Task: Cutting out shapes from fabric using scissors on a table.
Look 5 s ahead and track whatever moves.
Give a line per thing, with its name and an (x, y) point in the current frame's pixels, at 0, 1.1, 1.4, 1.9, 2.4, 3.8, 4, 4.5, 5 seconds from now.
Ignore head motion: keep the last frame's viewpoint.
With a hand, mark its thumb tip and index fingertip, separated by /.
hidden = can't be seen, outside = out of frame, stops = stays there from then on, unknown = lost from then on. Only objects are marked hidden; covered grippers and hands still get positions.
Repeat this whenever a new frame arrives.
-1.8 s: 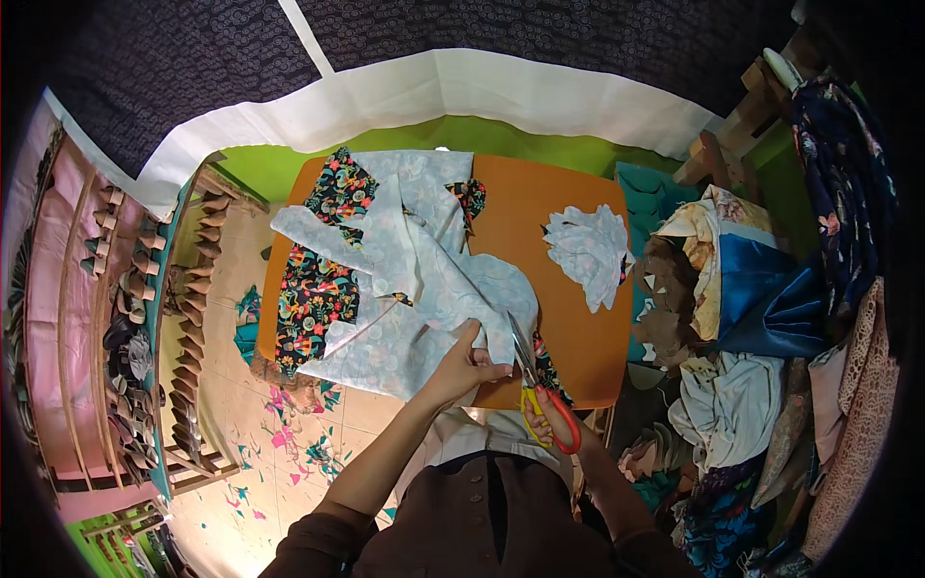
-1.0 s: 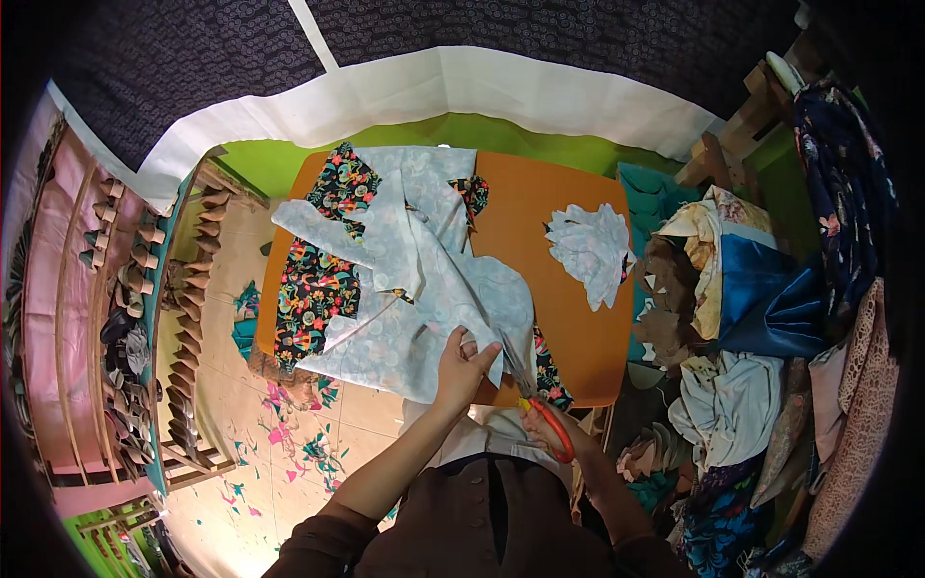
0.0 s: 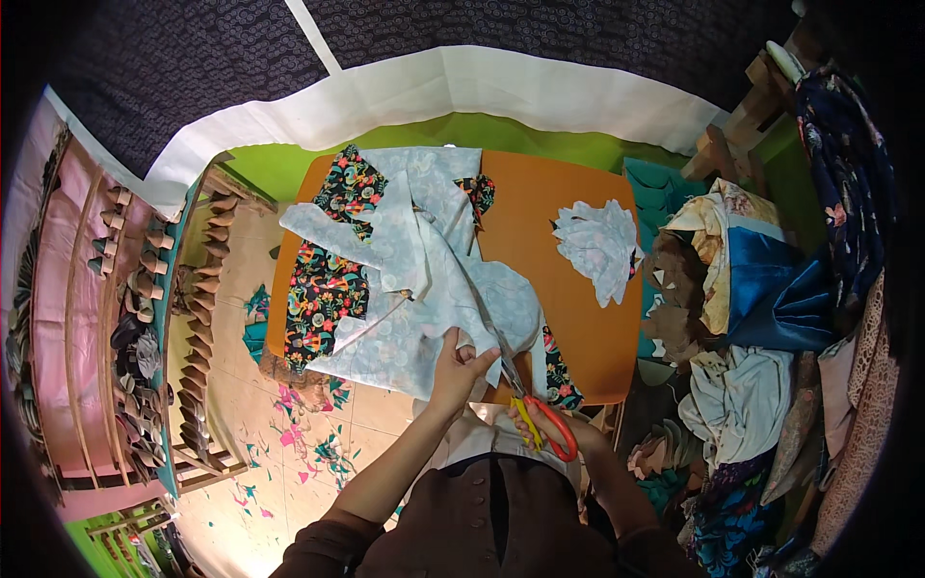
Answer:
left hand: (496, 349)/(472, 331) (488, 355)/(468, 341) (480, 342)/(471, 352) (472, 342)/(469, 354) (456, 341)/(454, 341) (476, 344)/(467, 348) (482, 347)/(473, 345) (481, 344)/(474, 346) (476, 346)/(467, 332)
right hand: (528, 401)/(512, 420) (526, 397)/(523, 422) (520, 404)/(524, 418) (518, 411)/(515, 419) (517, 410)/(512, 418) (514, 412)/(505, 420) (508, 407)/(496, 416) (524, 391)/(498, 416) (518, 395)/(505, 414)

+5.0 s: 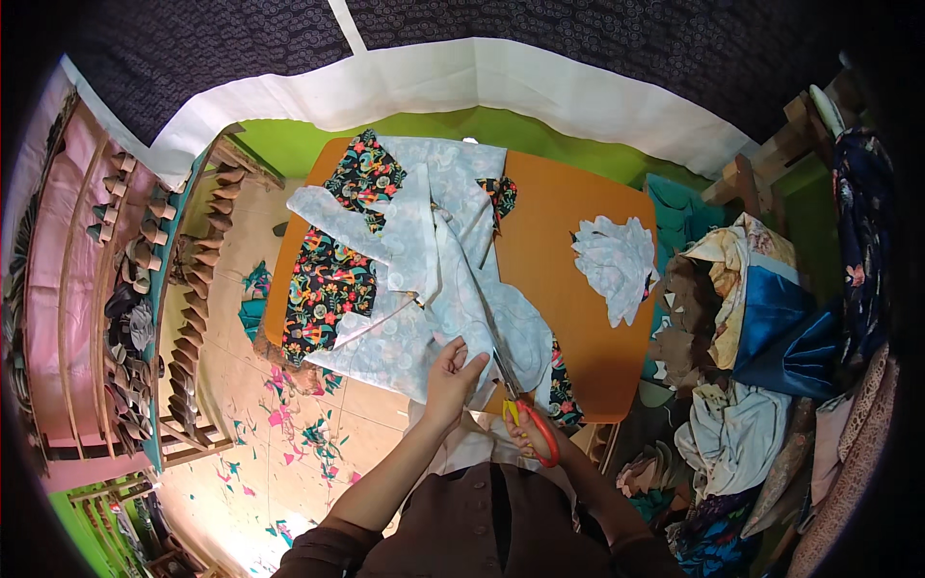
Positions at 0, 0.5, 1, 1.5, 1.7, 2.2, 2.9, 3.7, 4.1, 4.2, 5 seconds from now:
scissors with red and yellow handles: (515, 399) (515, 392) (517, 394) (521, 391) (524, 391) (519, 392) (499, 399) (488, 402) (478, 396) (478, 397) (464, 394)
large floral fabric with pale blue back: (418, 272) (417, 270) (415, 275) (412, 276) (411, 279) (408, 281) (407, 283) (401, 279) stops
left hand: (484, 356)/(475, 339) (484, 362)/(471, 345) (486, 358)/(487, 365) (477, 369)/(477, 375) (482, 378)/(475, 388) (472, 384)/(471, 388) (452, 377)/(458, 378) (420, 376)/(426, 394) stops
right hand: (520, 409)/(505, 425) (522, 402)/(520, 425) (519, 405)/(518, 420) (523, 405)/(529, 415) (527, 388)/(528, 410) (518, 402)/(536, 413) (506, 397)/(522, 420) (496, 410)/(512, 426) (484, 401)/(500, 420) (482, 401)/(501, 421) (469, 393)/(487, 417)

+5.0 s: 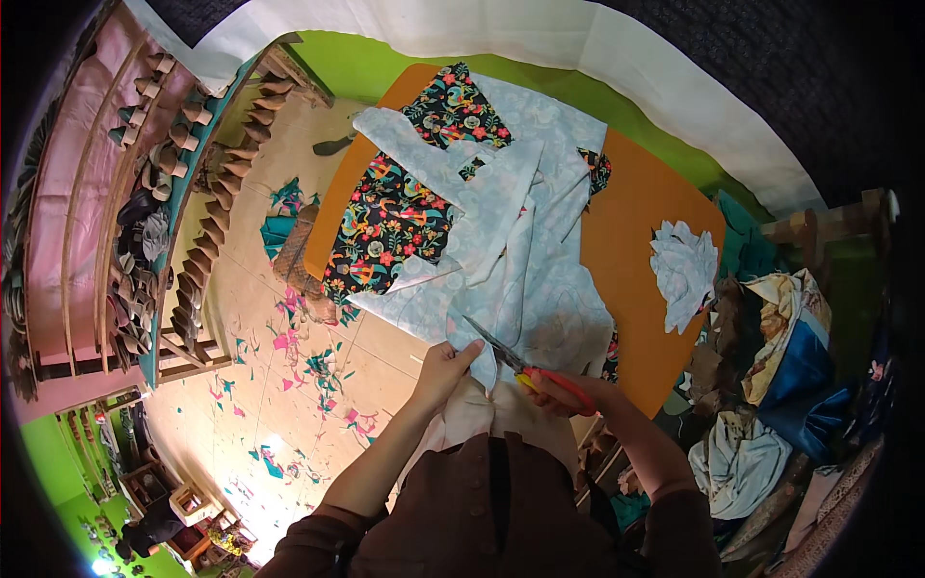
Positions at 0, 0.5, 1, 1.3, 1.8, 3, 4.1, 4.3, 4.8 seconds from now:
scissors with red and yellow handles: (523, 370) (517, 369) (492, 357) (490, 356) (485, 350) (496, 322) (681, 292) (710, 275) (726, 270)
large floral fabric with pale blue back: (477, 231) (479, 233) (478, 232) (477, 233) (475, 234) (471, 232) (495, 221) stops
small pale blue fabric cutout: hidden hidden hidden hidden hidden hidden (606, 330) (642, 318) (669, 310)
left hand: (478, 341)/(478, 356) (470, 344)/(475, 353) (449, 322)/(452, 339) (449, 319)/(452, 334) (455, 325)/(442, 343) (452, 335)/(438, 341) (613, 340)/(598, 337) (634, 348)/(627, 346) (668, 330)/(661, 337)
right hand: (532, 371)/(538, 397) (525, 369)/(532, 397) (499, 363)/(493, 387) (502, 359)/(493, 387) (504, 348)/(491, 381) (521, 316)/(499, 358) (623, 313)/(642, 309) (659, 294)/(672, 288) (702, 285)/(692, 288)

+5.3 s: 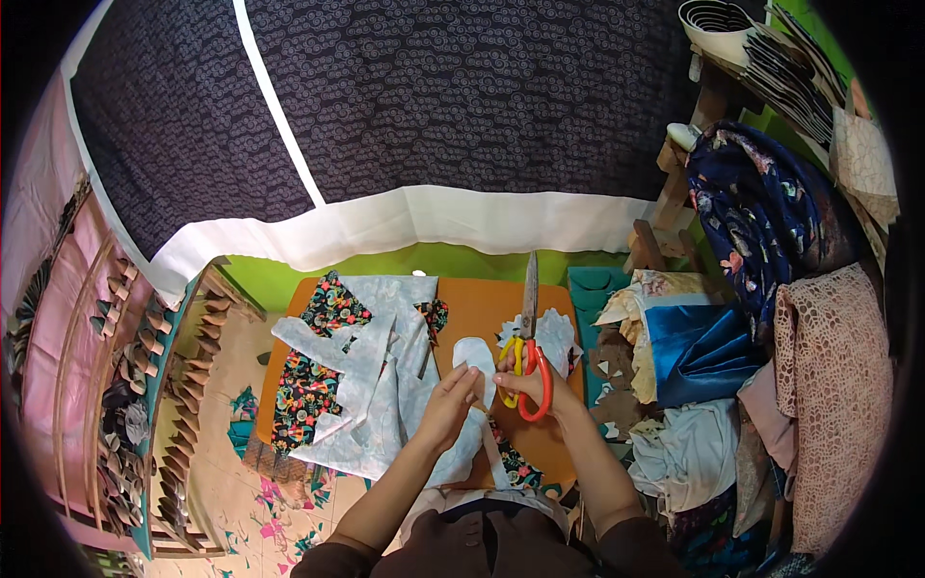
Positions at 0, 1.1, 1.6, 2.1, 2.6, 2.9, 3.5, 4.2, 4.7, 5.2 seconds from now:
scissors with red and yellow handles: (526, 338) (510, 397) (506, 398) (506, 401) (509, 403) (512, 404) stops
small pale blue fabric cutout: (474, 364) (467, 333) (466, 331) (467, 337) (474, 332) (480, 339) (484, 340) (482, 340) (472, 342) (467, 345)
left hand: (471, 369)/(483, 371) (480, 338)/(466, 353) (481, 339)/(463, 355) (485, 343)/(463, 359) (486, 346)/(465, 356) (495, 352)/(473, 360) (498, 358)/(473, 365) (502, 367)/(480, 357) (491, 350)/(477, 359) (488, 357)/(470, 370)
right hand: (495, 379)/(510, 368) (510, 415)/(494, 411) (507, 418)/(492, 415) (511, 425)/(494, 424) (505, 424)/(499, 426) (510, 424)/(501, 424) (520, 429)/(506, 431) (523, 427)/(509, 428) (515, 435)/(514, 435) (517, 436)/(510, 439)

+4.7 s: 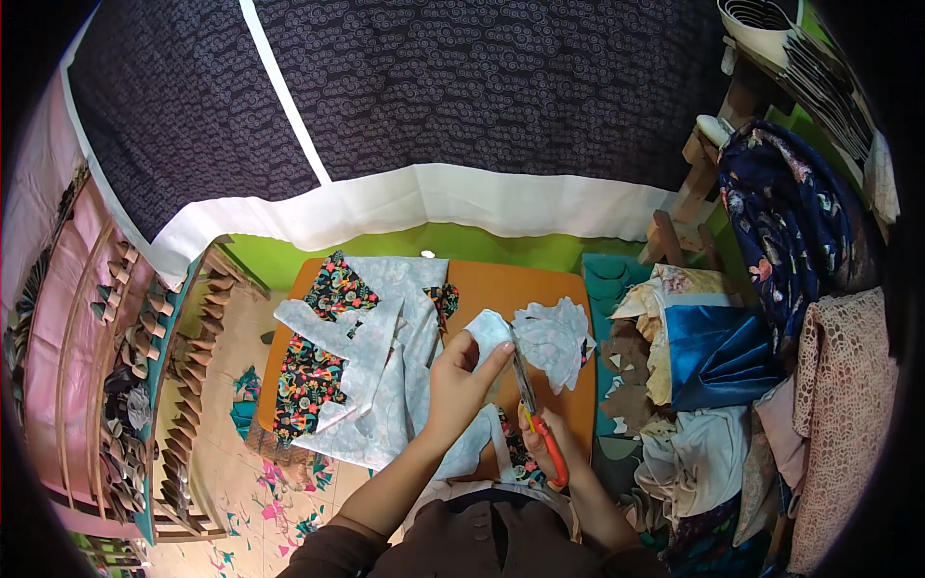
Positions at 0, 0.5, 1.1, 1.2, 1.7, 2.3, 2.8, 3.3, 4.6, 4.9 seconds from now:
small pale blue fabric cutout: (488, 337) (482, 339) (486, 346) (484, 344) (486, 350) (480, 348) (485, 358) (482, 359) (482, 363) (484, 369)
left hand: (509, 346)/(493, 355) (504, 353)/(485, 366) (507, 366)/(473, 377) (504, 367)/(472, 377) (502, 377)/(478, 377) (500, 364)/(477, 375) (503, 373)/(481, 380) stops

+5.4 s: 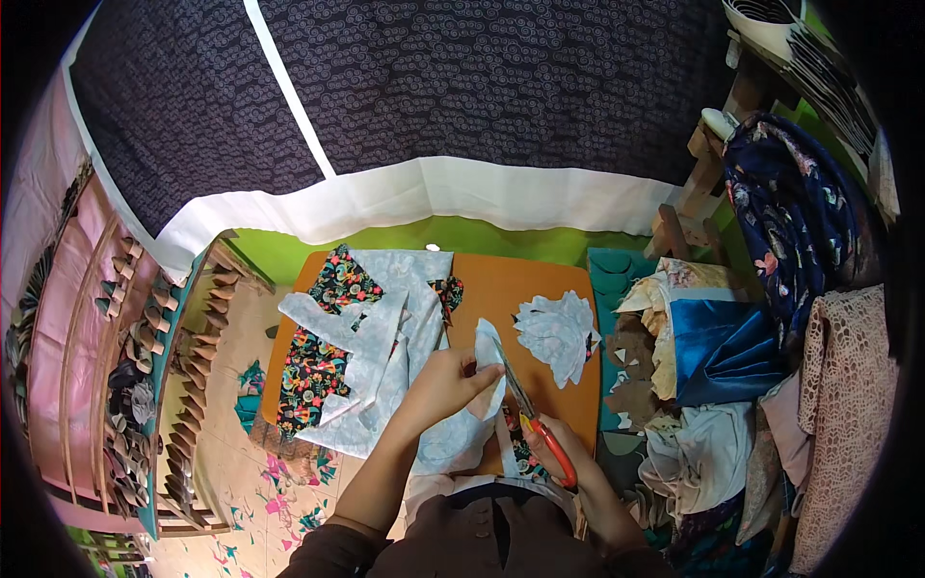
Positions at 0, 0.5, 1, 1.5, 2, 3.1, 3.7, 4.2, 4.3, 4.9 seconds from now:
scissors with red and yellow handles: (530, 416) (531, 413) (531, 416) (529, 418) (530, 418) (529, 417) (530, 418) (529, 418) (528, 419) (527, 397)
small pale blue fabric cutout: (488, 363) (496, 356) (496, 363) (493, 368) (497, 376) (492, 383) (481, 390) (490, 380) (490, 379) (458, 376)
left hand: (501, 371)/(469, 382) (497, 353)/(480, 366) (500, 363)/(480, 374) (498, 365)/(482, 372) (503, 368)/(492, 373) (502, 367)/(495, 369) (488, 373)/(484, 374) (492, 371)/(488, 368) (492, 373)/(488, 368) (452, 342)/(461, 345)
right hand: (526, 437)/(530, 438) (526, 438)/(532, 431) (529, 441)/(530, 434) (525, 436)/(527, 441) (525, 441)/(525, 439) (521, 440)/(526, 432) (530, 443)/(530, 441) (526, 439)/(528, 440) (528, 440)/(527, 442) (517, 410)/(544, 403)

